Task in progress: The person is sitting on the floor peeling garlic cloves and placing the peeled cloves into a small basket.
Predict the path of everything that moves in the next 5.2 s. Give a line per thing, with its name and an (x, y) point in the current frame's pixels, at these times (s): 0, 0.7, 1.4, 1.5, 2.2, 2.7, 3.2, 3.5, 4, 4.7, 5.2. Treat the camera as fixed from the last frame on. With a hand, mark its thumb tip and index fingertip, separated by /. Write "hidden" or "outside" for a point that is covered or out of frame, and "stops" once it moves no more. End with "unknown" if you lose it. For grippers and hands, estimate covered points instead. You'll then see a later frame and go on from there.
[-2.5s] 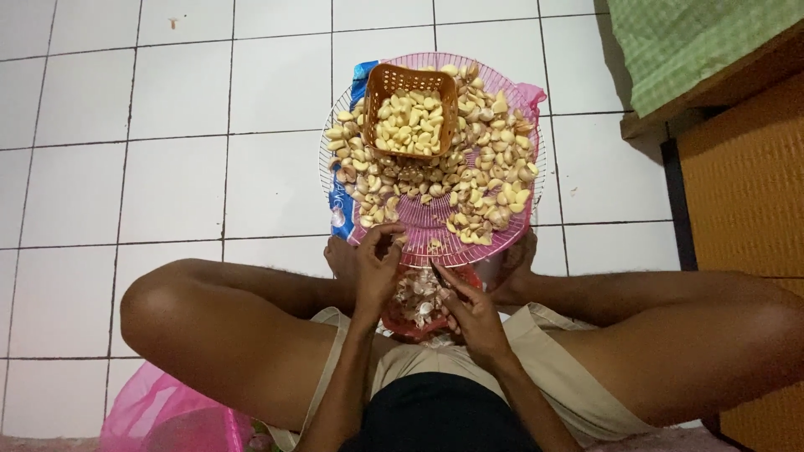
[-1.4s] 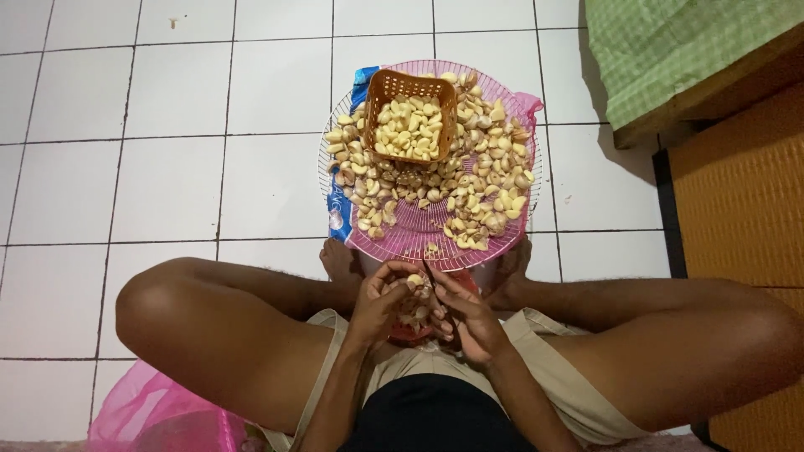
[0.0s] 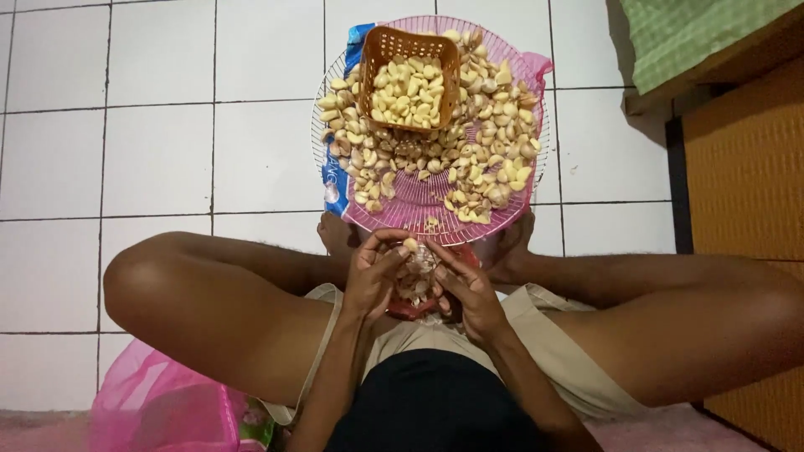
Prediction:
small dark knife: (431, 256) (427, 256) (428, 257) (428, 255) (437, 257) (433, 257) (443, 250) (451, 245) (438, 259) (427, 257) (427, 258)
garlic clove: (410, 245) (414, 246) (415, 252) (415, 251) (424, 257) (422, 260) (428, 264) (430, 263) (420, 253) stops
left hand: (407, 251)/(406, 235) (413, 253)/(410, 240) (414, 257)/(413, 246) (414, 256)/(412, 245) (418, 262)/(421, 246) (425, 263)/(424, 248) (431, 278)/(430, 254) (427, 274)/(430, 251) (415, 263)/(414, 242) stops
right hand: (439, 272)/(430, 241) (433, 275)/(428, 240) (432, 273)/(428, 244) (434, 274)/(429, 244) (442, 269)/(438, 246) (437, 274)/(435, 248) (448, 266)/(449, 240) (452, 263)/(452, 240) (442, 276)/(440, 250) (434, 279)/(429, 248) (433, 284)/(429, 249)

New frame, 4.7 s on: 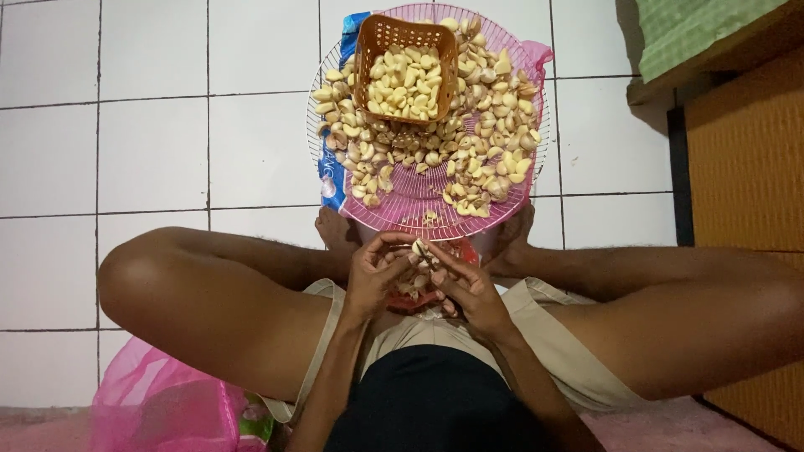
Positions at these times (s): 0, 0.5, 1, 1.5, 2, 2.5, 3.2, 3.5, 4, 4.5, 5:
small dark knife: (427, 254) (428, 254) (433, 252) (425, 254) (431, 251) (439, 252) (433, 259) (433, 254) (431, 254) (429, 261) (434, 269)
left hand: (417, 258)/(412, 240) (416, 255)/(410, 236) (415, 255)/(410, 238) (417, 257)/(410, 235) (412, 253)/(404, 232) (409, 246)/(408, 231) (402, 80)/(391, 53) (414, 167)/(414, 152) (426, 185)/(425, 172) (440, 193)/(445, 179) (460, 194)/(464, 190)
right hand: (435, 276)/(430, 244) (434, 280)/(430, 245) (442, 269)/(434, 241) (432, 275)/(424, 244) (441, 266)/(434, 241) (443, 270)/(436, 242) (439, 274)/(427, 247) (444, 275)/(430, 247) (439, 275)/(427, 250) (432, 281)/(424, 255) (437, 277)/(427, 268)

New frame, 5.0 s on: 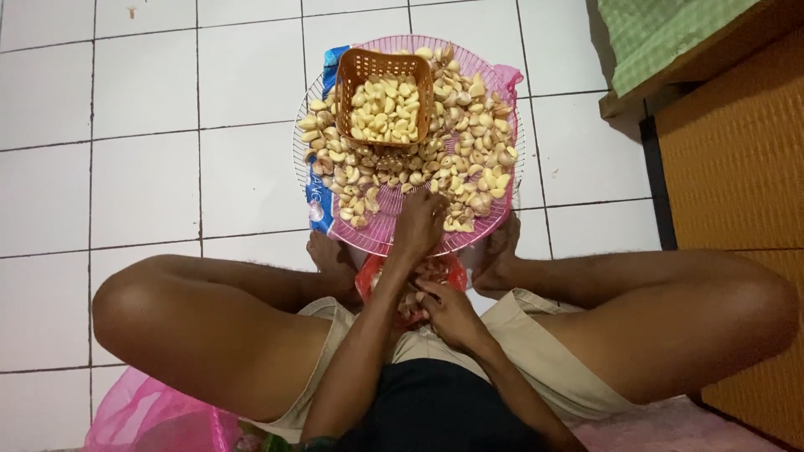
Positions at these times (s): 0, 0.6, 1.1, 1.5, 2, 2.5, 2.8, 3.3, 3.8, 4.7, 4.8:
small dark knife: (421, 289) (435, 268) (427, 272) (422, 273) (427, 274) (430, 273) (429, 273) (437, 263) (430, 268) (438, 266) (442, 266)
garlic clove: hidden (417, 223) (414, 261) (413, 263) (416, 267) (416, 265) (418, 263) (418, 263) (416, 261) (406, 261) (404, 260)
left hand: (442, 214)/(446, 209) (414, 221)/(419, 214) (409, 265)/(409, 256) (409, 265)/(409, 257) (411, 272)/(412, 265) (407, 263)/(409, 258) (411, 270)/(411, 258) (411, 272)/(411, 256) (409, 270)/(409, 256) (416, 273)/(408, 242) (408, 271)/(401, 239)
right hand: (424, 297)/(414, 288) (437, 282)/(430, 257) (432, 290)/(425, 257) (428, 290)/(423, 257) (430, 288)/(424, 261) (438, 290)/(428, 263) (438, 288)/(429, 262) (442, 279)/(439, 247) (435, 284)/(427, 255) (441, 279)/(432, 249) (445, 277)/(437, 249)

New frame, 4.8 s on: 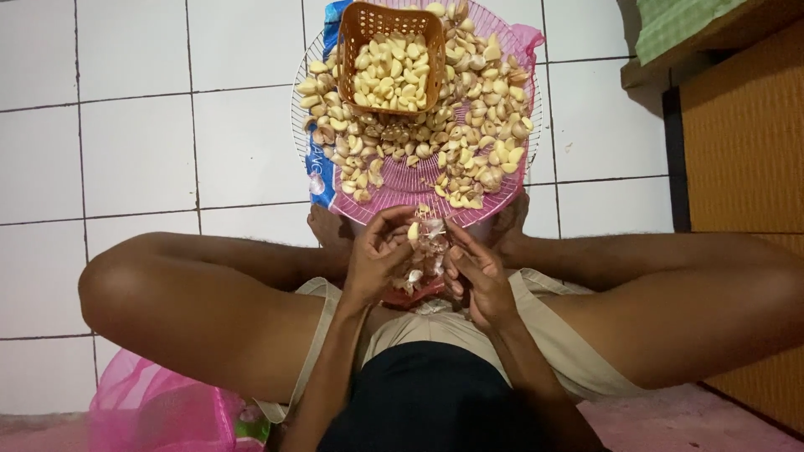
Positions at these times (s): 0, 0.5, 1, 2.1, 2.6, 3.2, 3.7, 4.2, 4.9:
small dark knife: (452, 239) (434, 250) (425, 258) (428, 257) (429, 260) (427, 262) (436, 253) (430, 248) (426, 245)
garlic clove: (413, 231) (396, 148) hidden hidden hidden hidden hidden hidden hidden
garlic clove: hidden hidden hidden (466, 147) (412, 91) hidden hidden hidden hidden
garlic clove: hidden hidden hidden hidden hidden hidden (436, 165) (409, 230) (413, 234)
left hand: (417, 243)/(410, 210) (397, 163)/(397, 132) (423, 157)/(428, 142) (459, 154)/(466, 141) (413, 91)/(419, 99) (461, 167)/(463, 155) (439, 170)/(440, 159) (409, 236)/(407, 221) (411, 243)/(409, 230)
right hand: (455, 251)/(448, 221) (438, 262)/(428, 236) (431, 270)/(418, 250) (434, 271)/(421, 248) (435, 274)/(417, 245) (433, 275)/(419, 255) (436, 265)/(426, 241) (435, 265)/(425, 236) (433, 265)/(426, 228)

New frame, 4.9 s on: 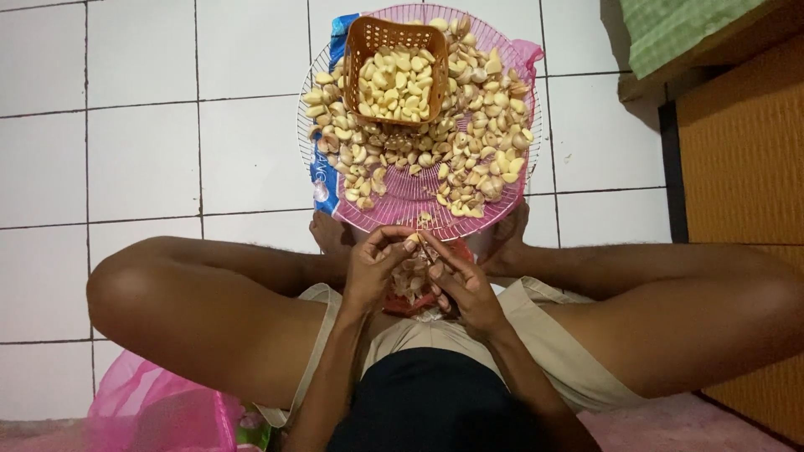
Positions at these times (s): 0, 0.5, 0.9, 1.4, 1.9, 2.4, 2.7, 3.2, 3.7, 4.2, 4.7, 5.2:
small dark knife: (426, 250) (428, 249) (432, 247) (434, 248) (434, 251) (452, 241) (442, 242) (429, 252) (430, 250) (442, 249) (419, 276) (433, 281)
left hand: (412, 248)/(409, 235) (417, 251)/(413, 238) (416, 250)/(416, 237) (413, 247)/(416, 232) (419, 258)/(415, 235) (420, 257)/(423, 236) (410, 248)/(412, 229) (413, 252)/(414, 234) (418, 256)/(413, 235) (409, 246)/(413, 230) (368, 120)/(353, 95) (480, 200)/(498, 187)
right hand: (433, 269)/(426, 234) (434, 266)/(427, 235) (440, 261)/(432, 235) (441, 265)/(433, 236) (443, 266)/(434, 239) (452, 251)/(451, 223) (444, 260)/(439, 229) (437, 266)/(427, 234) (438, 264)/(430, 236) (447, 262)/(438, 236) (430, 288)/(410, 262) (433, 287)/(436, 303)

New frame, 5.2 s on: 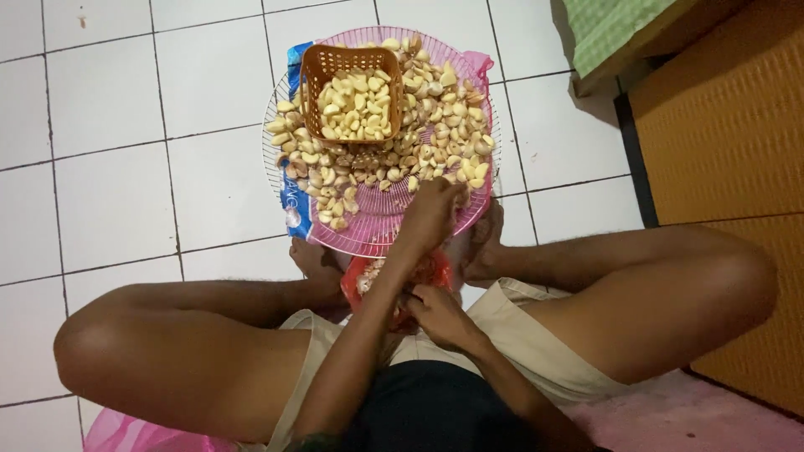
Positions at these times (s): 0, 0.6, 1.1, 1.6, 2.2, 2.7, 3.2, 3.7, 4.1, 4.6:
small dark knife: (410, 294) (400, 287) (411, 264) (394, 267) (392, 273) (394, 273) (401, 274) (408, 261) (403, 265) (414, 267)
garlic clove: hidden (441, 185) (368, 249) (381, 262) (376, 256) (381, 264) (385, 265) (394, 261) (384, 261) (373, 267)
left hand: (450, 208)/(466, 193) (443, 196)/(444, 180) (371, 252)/(372, 235) (374, 258)/(379, 245) (375, 266)/(377, 242) (385, 273)/(388, 254) (386, 271)/(389, 257) (391, 272)/(398, 253) (392, 272)/(383, 246) (371, 279)/(368, 255)
right hand: (410, 299)/(414, 316) (413, 298)/(398, 293) (412, 278)/(406, 250) (401, 285)/(397, 249) (401, 292)/(395, 253) (403, 289)/(396, 256) (399, 283)/(395, 254) (411, 274)/(408, 249) (408, 281)/(404, 257) (413, 277)/(411, 253)

